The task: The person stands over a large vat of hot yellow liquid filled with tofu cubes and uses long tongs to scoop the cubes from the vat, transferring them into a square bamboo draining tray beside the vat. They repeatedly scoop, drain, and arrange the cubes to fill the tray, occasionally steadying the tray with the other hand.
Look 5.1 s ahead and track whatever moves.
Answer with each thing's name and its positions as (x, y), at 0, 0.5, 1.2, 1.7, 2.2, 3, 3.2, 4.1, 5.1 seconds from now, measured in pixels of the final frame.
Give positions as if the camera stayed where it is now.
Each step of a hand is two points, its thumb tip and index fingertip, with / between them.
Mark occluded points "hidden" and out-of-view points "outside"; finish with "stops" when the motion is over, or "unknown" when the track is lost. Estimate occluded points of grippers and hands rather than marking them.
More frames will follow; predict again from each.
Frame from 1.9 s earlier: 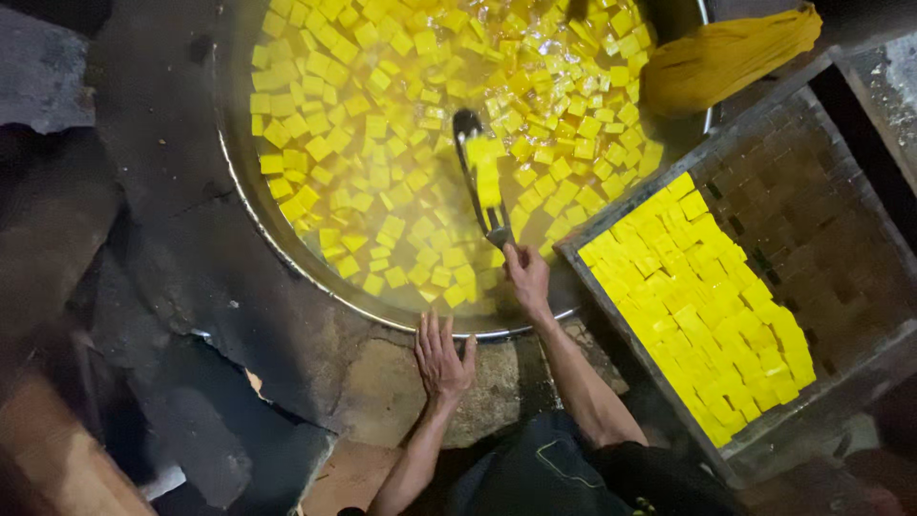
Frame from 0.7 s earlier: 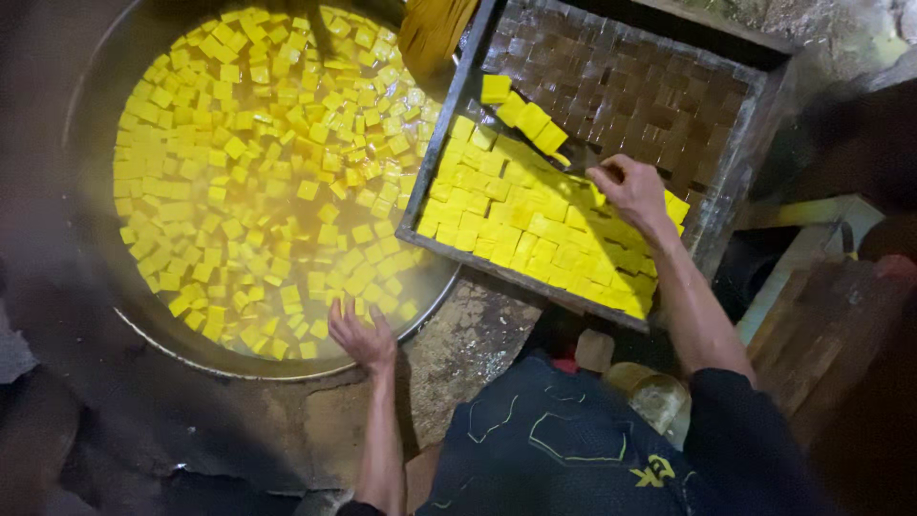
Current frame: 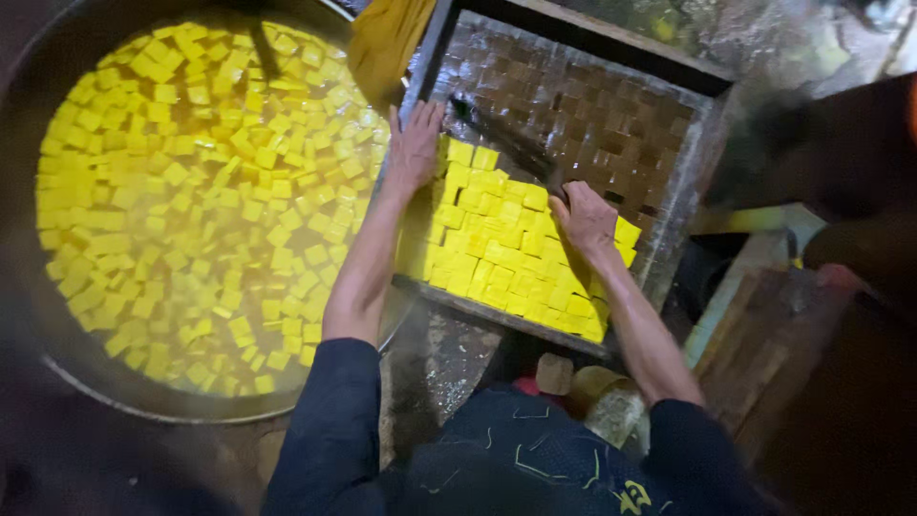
long slotted metal spatula: (509, 146) (460, 138) (323, 258) (278, 229) (242, 209) (311, 261) (304, 255) (336, 172) (591, 178)
scoop of yellow tofu cubes: hidden hidden hidden hidden (187, 194) (284, 260) (263, 248) (313, 143) (554, 177)
left hand: (428, 129)/(439, 95) (316, 315)/(286, 297) (329, 354)/(293, 352) (332, 357)/(298, 355) (335, 361)/(302, 358) (333, 365)/(303, 360) (333, 364)/(303, 361) (300, 356)/(290, 345) (479, 189)/(476, 167)
right hand: (548, 197)/(562, 189) (492, 237)/(493, 232) (352, 285)/(373, 283) (289, 247)/(312, 247) (268, 235)/(288, 232) (336, 283)/(357, 270) (310, 270)/(332, 262) (382, 234)/(387, 234) (636, 218)/(654, 212)

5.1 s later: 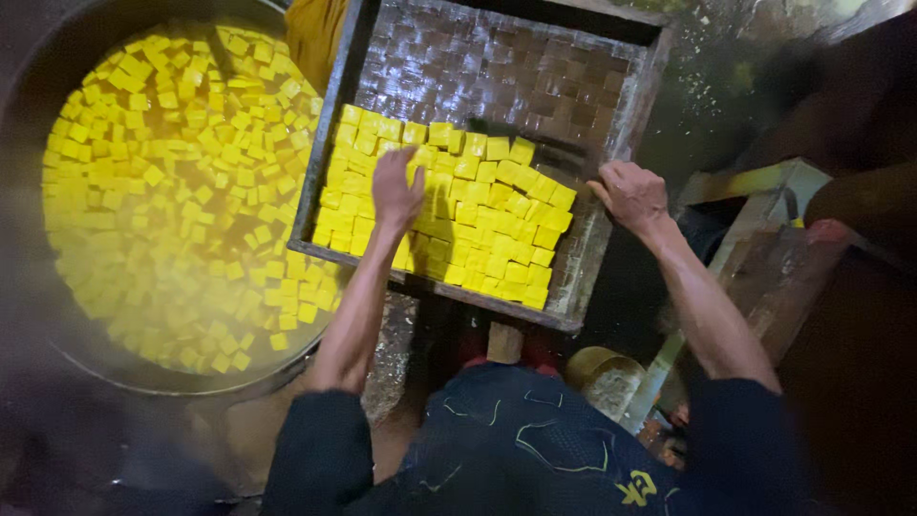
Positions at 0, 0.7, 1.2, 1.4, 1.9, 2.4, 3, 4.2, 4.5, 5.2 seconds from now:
long slotted metal spatula: (537, 148) (598, 160) (516, 133) (546, 164) (260, 255) (276, 244) (260, 237) (220, 213) (477, 184) (647, 157)
scoop of yellow tofu cubes: hidden hidden hidden hidden hidden hidden hidden (187, 201) (452, 164) (557, 182)
left hand: (421, 166)/(415, 144) (473, 111)/(472, 115) (322, 308)/(314, 294) (290, 363)/(281, 357) (301, 324)/(274, 315) (319, 329)/(291, 323) (327, 334)/(304, 328) (312, 352)/(287, 346) (294, 345)/(273, 336) (554, 213)/(550, 178)
right hand: (587, 186)/(604, 178) (637, 226)/(656, 215) (579, 166)/(588, 153) (609, 194)/(619, 178) (320, 277)/(335, 283) (291, 261)/(316, 259) (273, 251)/(301, 244) (302, 252)/(315, 246) (538, 233)/(550, 225) (666, 239)/(675, 243)

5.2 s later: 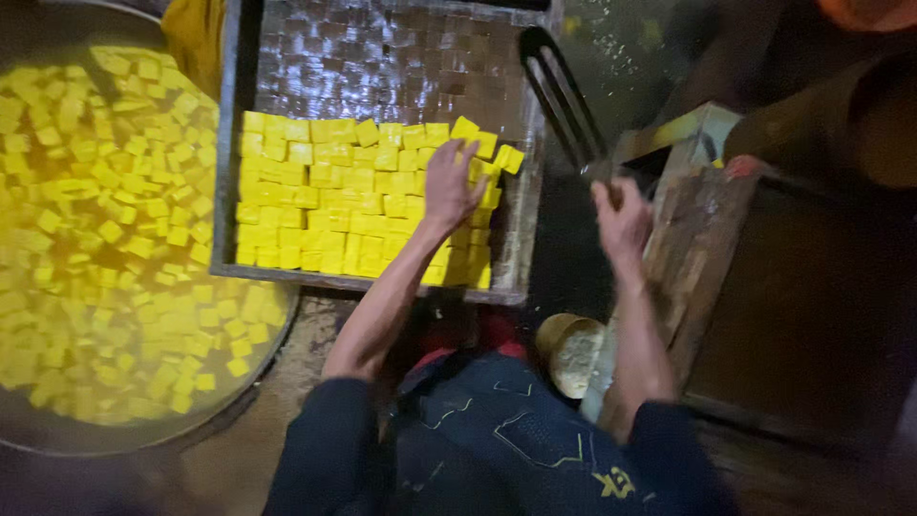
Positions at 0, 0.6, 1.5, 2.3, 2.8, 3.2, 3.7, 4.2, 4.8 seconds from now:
long slotted metal spatula: (565, 106) (591, 167) (200, 258) (202, 256) (160, 251) (142, 244) (196, 287) (102, 239) (326, 102)
scoop of yellow tofu cubes: hidden hidden hidden hidden (119, 234) (88, 234) (163, 281) (72, 230) (287, 94)
left hand: (487, 177)/(477, 142) (464, 199)/(477, 164) (255, 348)/(214, 354) (274, 361)/(246, 363) (273, 366)/(243, 369) (271, 366)/(241, 370) (264, 369)/(233, 373) (244, 395)/(232, 393) (273, 346)/(243, 343)
right hand: (596, 183)/(605, 187) (609, 247)/(605, 253) (225, 272)/(257, 265) (220, 279)/(244, 267) (167, 269)/(201, 262) (188, 276)/(210, 266) (215, 300)/(240, 288) (221, 272)/(233, 261) (380, 117)/(398, 105)

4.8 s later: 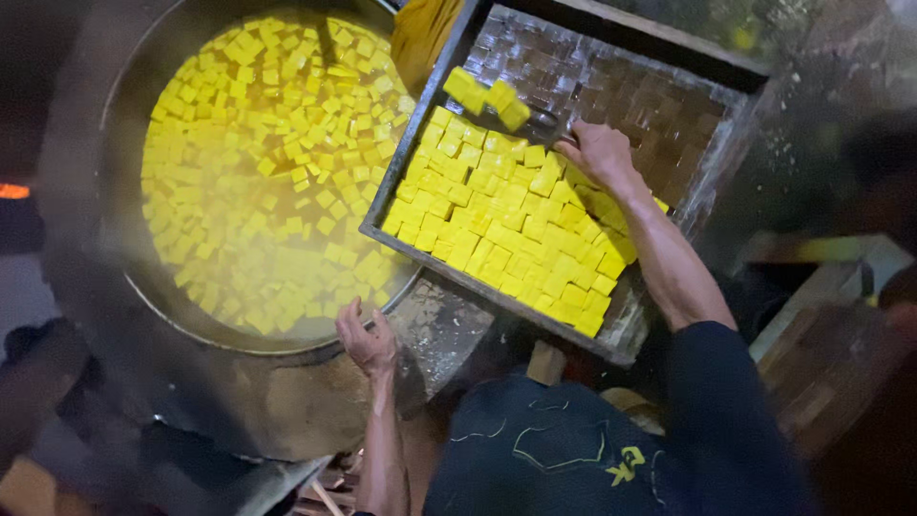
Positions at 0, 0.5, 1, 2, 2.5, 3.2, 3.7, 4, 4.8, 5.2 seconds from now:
long slotted metal spatula: (513, 115) (561, 96) hidden hidden hidden outside outside outside outside (496, 478)
left hand: (378, 313)/(356, 301) (455, 159)/(443, 137) (524, 188)/(518, 173) outside outside outside outside outside outside outside
right hand: (557, 143)/(577, 137) (591, 168)/(608, 156) (731, 316)/(727, 325) (472, 392)/(480, 372) outside outside outside outside outside (515, 499)/(533, 489)

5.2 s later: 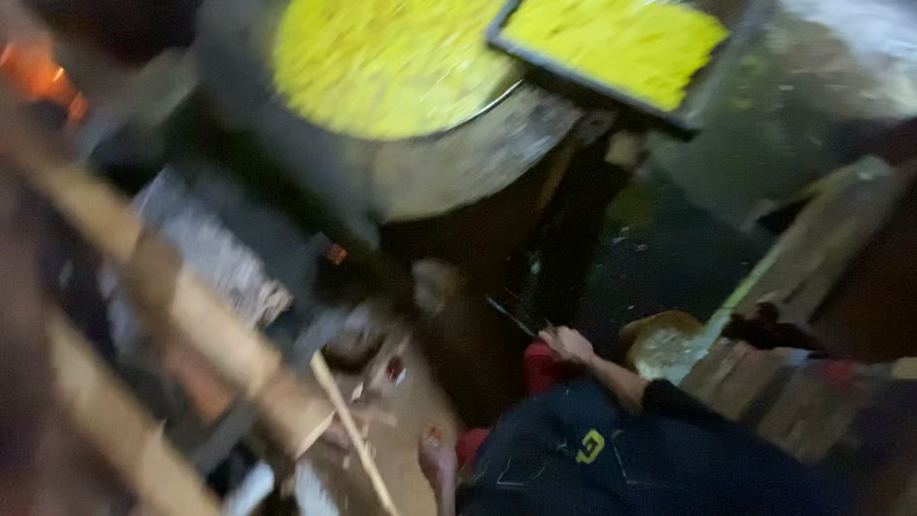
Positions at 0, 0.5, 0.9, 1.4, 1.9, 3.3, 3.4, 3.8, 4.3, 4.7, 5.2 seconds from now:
long slotted metal spatula: (516, 318) (621, 215) (508, 130) (445, 97) (448, 94) (441, 96) (427, 94) (400, 100) (469, 57) (611, 95) (677, 91)
scoop of yellow tofu cubes: hidden hidden hidden hidden hidden (421, 58) (408, 58) (401, 74) (479, 26) (627, 55) (690, 46)
left hand: (442, 420)/(433, 421) (461, 218)/(454, 210) (426, 169)/(419, 162) (432, 153)/(430, 144) (444, 147)/(433, 140) (439, 153)/(427, 148) (441, 160)/(430, 153) (421, 173)/(410, 165) (429, 147)/(417, 138) (455, 125)/(445, 115) (520, 79)/(511, 63)
right hand: (535, 330)/(549, 336) (627, 248)/(628, 259) (538, 180)/(546, 184) (479, 119)/(485, 130) (465, 102)/(480, 119) (448, 99)/(461, 107) (440, 94)/(450, 101) (417, 115)/(420, 119) (501, 100)/(509, 119) (628, 141)/(624, 161) (690, 135)/(686, 151)

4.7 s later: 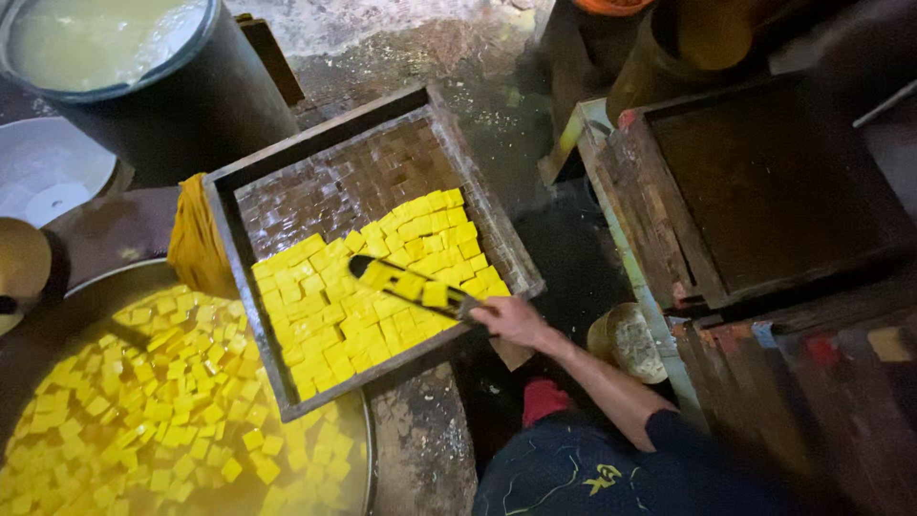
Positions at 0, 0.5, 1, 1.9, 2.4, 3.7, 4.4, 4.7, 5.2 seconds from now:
long slotted metal spatula: (413, 290) (448, 225) (369, 197) (508, 183) (521, 189) hidden (582, 318) (584, 333) (597, 339)
scoop of yellow tofu cubes: (405, 285) (431, 214) (346, 184) (344, 203) (352, 200) stops
left hand: (323, 467)/(303, 473) (326, 362)/(301, 362) (329, 353)/(313, 347) (384, 192)/(361, 187) (342, 224)/(325, 213) (371, 338)/(353, 334) (353, 348)/(354, 344) (363, 235)/(345, 230) (374, 196)/(346, 194)
right hand: (473, 313)/(484, 319) (501, 253)/(509, 261) (423, 193)/(438, 182) (536, 224)/(544, 241) (544, 233)/(546, 255) (599, 381)/(613, 403) (576, 312)/(583, 335) (593, 344)/(594, 359) (600, 354)/(609, 382)

